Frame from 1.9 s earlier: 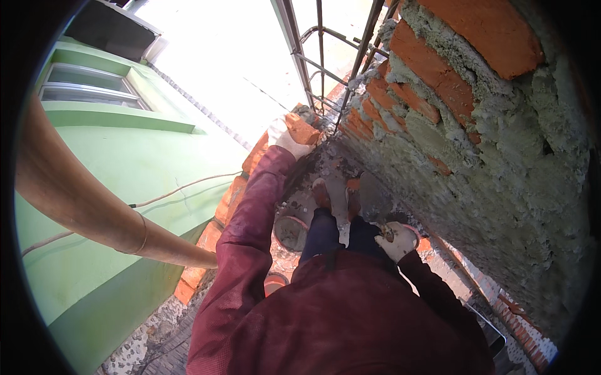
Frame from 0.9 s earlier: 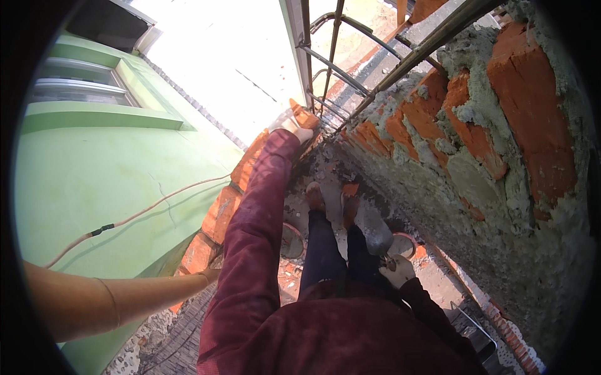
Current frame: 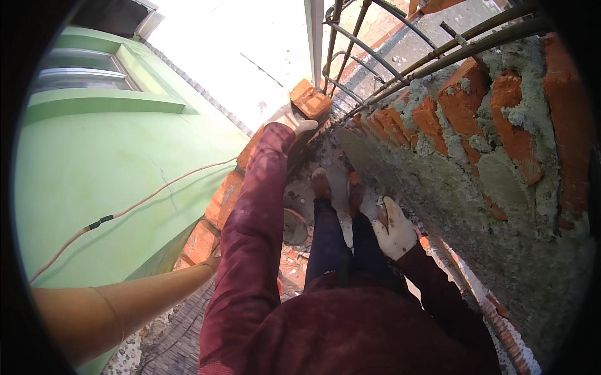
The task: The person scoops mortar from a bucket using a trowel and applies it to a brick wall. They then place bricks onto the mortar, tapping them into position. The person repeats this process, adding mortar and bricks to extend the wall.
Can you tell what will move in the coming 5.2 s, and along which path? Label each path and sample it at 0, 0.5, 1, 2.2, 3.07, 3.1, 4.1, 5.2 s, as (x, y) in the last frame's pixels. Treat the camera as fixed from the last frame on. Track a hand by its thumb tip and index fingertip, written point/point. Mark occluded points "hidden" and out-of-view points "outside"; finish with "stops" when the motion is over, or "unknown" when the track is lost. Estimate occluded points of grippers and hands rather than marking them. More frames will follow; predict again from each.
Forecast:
steel trowel with wooden handle: (383, 210) (319, 97) (328, 95) hidden (235, 109) (228, 106) (417, 224) (342, 204)
small broken orange brick piece: (310, 98) (308, 100) (311, 99) (302, 112) (302, 112) (302, 112) (323, 97) (344, 264)
left hand: (320, 132)/(303, 103) (316, 137)/(298, 104) (313, 116)/(288, 88) (275, 255)/(274, 250) (328, 282)/(326, 278) (331, 285)/(330, 280) (331, 114)/(313, 99) (333, 286)/(342, 273)
right hand: (378, 223)/(386, 197) (338, 146)/(340, 126) (344, 152)/(347, 128) (319, 110)/(312, 102) (280, 99)/(268, 92) (276, 100)/(259, 91) (417, 254)/(420, 244) (366, 200)/(365, 197)

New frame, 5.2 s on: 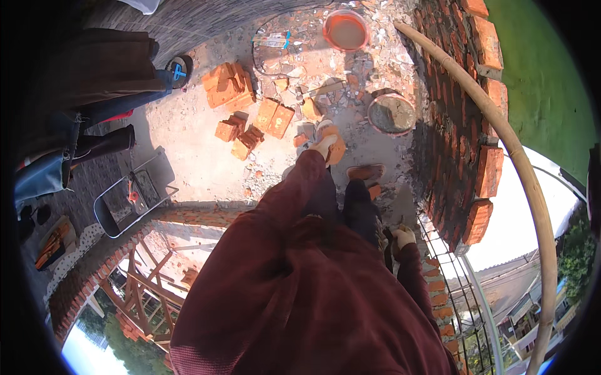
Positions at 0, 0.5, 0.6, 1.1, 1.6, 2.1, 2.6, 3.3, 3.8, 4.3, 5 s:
steel trowel with wooden handle: (402, 208) (385, 156) (385, 158) (397, 148) (387, 163) (436, 179) (457, 276) (348, 257) (359, 246) (370, 244) (402, 251)
small broken orange brick piece: (332, 145) (308, 98) (308, 99) (313, 109) stops
squarish orange half brick: (241, 149) (241, 149) (241, 149) (241, 149) (268, 141) (374, 169) (447, 264) (455, 248) (460, 254) stops
left hand: (335, 136)/(331, 143) (294, 95)/(285, 108) (299, 98)/(275, 113) (257, 158)/(236, 141) (260, 141)/(279, 134) (367, 122)/(387, 144) (421, 271)/(459, 243) (447, 240)/(454, 238) (450, 247)/(462, 244) (457, 255)/(466, 247) (453, 243)/(465, 239)
right hand: (394, 230)/(396, 231) (394, 189)/(397, 186) (393, 190)/(398, 188) (401, 174)/(404, 171) (388, 194)/(391, 191) (385, 203)/(389, 192) (427, 269)/(432, 264) (336, 246)/(328, 248) (347, 239)/(339, 240) (354, 245)/(346, 245) (384, 252)/(380, 254)

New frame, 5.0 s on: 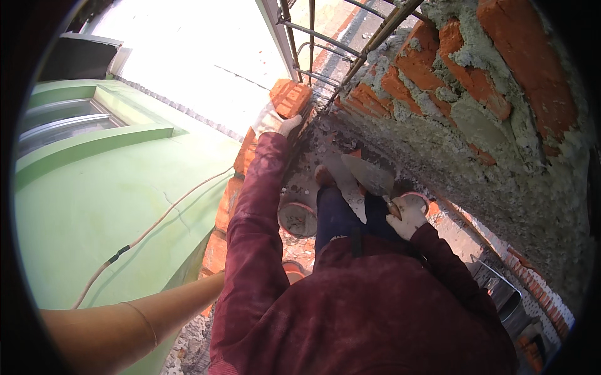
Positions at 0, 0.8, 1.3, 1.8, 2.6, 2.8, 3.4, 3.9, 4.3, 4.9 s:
steel trowel with wooden handle: (373, 179) (306, 92) (290, 88) (318, 116) (292, 84) (273, 98) (229, 138) (314, 212) (298, 202) (302, 209)
squarish orange half brick: (290, 97) (288, 100) (292, 95) (282, 97) (283, 100) (282, 100) stops
left hand: (299, 117)/(278, 102) (278, 117)/(270, 101) (280, 115)/(272, 98) (275, 122)/(269, 103) (297, 129)/(288, 108) (315, 119)/(296, 101) (331, 152)/(311, 141) (385, 234)/(367, 242) (383, 240)/(376, 241) (374, 247)/(369, 248)
right hand: (389, 217)/(394, 204) (334, 139)/(336, 126) (318, 128)/(315, 117) (355, 129)/(353, 122) (335, 86)/(328, 76) (287, 65)/(279, 58) (278, 129)/(259, 120) (331, 203)/(327, 197) (301, 197)/(299, 191) (307, 206)/(307, 197)

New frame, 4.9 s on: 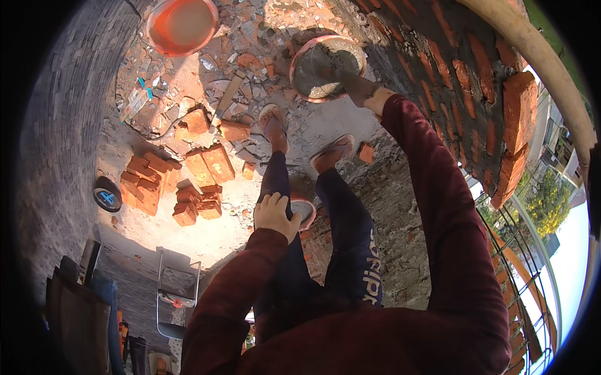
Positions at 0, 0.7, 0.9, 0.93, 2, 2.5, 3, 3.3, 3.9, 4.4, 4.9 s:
steel trowel with wooden handle: (351, 84) (339, 82) (351, 90) (352, 91) (349, 72) (317, 88) (339, 84) (389, 124) (540, 130) (536, 124) (538, 115)
left hand: (297, 214)/(286, 199) (308, 211)/(295, 199) (310, 214)/(297, 200) (309, 213)/(297, 199) (311, 214)/(298, 202) (306, 216)/(295, 204) (302, 217)/(292, 204) (300, 209)/(289, 194) (309, 201)/(295, 185) unknown
right hand: (363, 100)/(369, 101) (348, 85)/(352, 92) (357, 111)/(358, 112) (358, 113)/(360, 112) (371, 104)/(368, 89) (309, 103)/(311, 100) (335, 117)/(333, 103) (399, 180)/(395, 163) (519, 152)/(532, 145) (528, 142)/(514, 139) (524, 152)/(507, 138)

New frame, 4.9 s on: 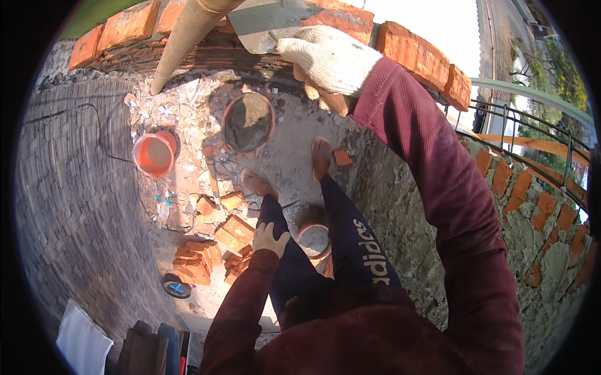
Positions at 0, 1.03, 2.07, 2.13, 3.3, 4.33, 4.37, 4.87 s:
steel trowel with wooden handle: (263, 26) (322, 37) (292, 25) (302, 38) (264, 143) (260, 135) (261, 135) (372, 120)
left hand: (287, 234)/(271, 224) (243, 278)/(240, 272) (258, 271)/(260, 266) (251, 266)/(254, 260) (282, 244)/(272, 237) (278, 249)/(268, 240) (278, 248)/(268, 239) (271, 236)/(257, 225)
right hand: (289, 58)/(292, 64) (327, 73)/(329, 74) (322, 80)/(324, 63) (328, 83)/(333, 67) (281, 157)/(282, 156) (272, 158)/(271, 153) (275, 158)/(274, 153) (414, 174)/(409, 159)

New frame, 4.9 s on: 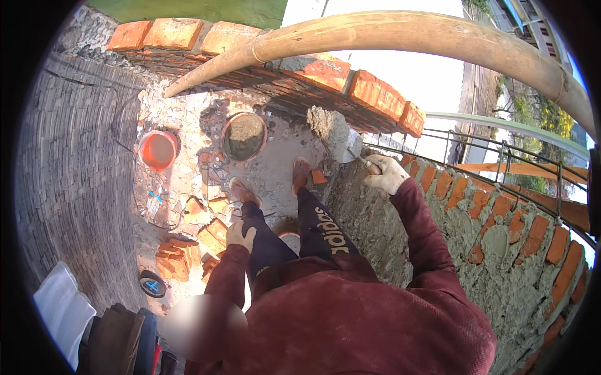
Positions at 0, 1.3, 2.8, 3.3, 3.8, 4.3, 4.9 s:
steel trowel with wooden handle: (342, 141) (363, 103) (377, 70) (372, 128) (336, 140) (250, 120) (260, 143)
left hand: (254, 229)/(242, 220) (230, 224)/(223, 218) (252, 224)/(249, 220) (245, 222)/(241, 216) (273, 243)/(258, 233) (267, 239)/(260, 235) (268, 237)/(261, 233)
right hand: (369, 180)/(367, 170) (361, 124)/(360, 130) (402, 91)/(401, 88) (384, 139)/(384, 127) (354, 168)/(356, 155) (265, 129)/(265, 123) (269, 147)/(274, 148)

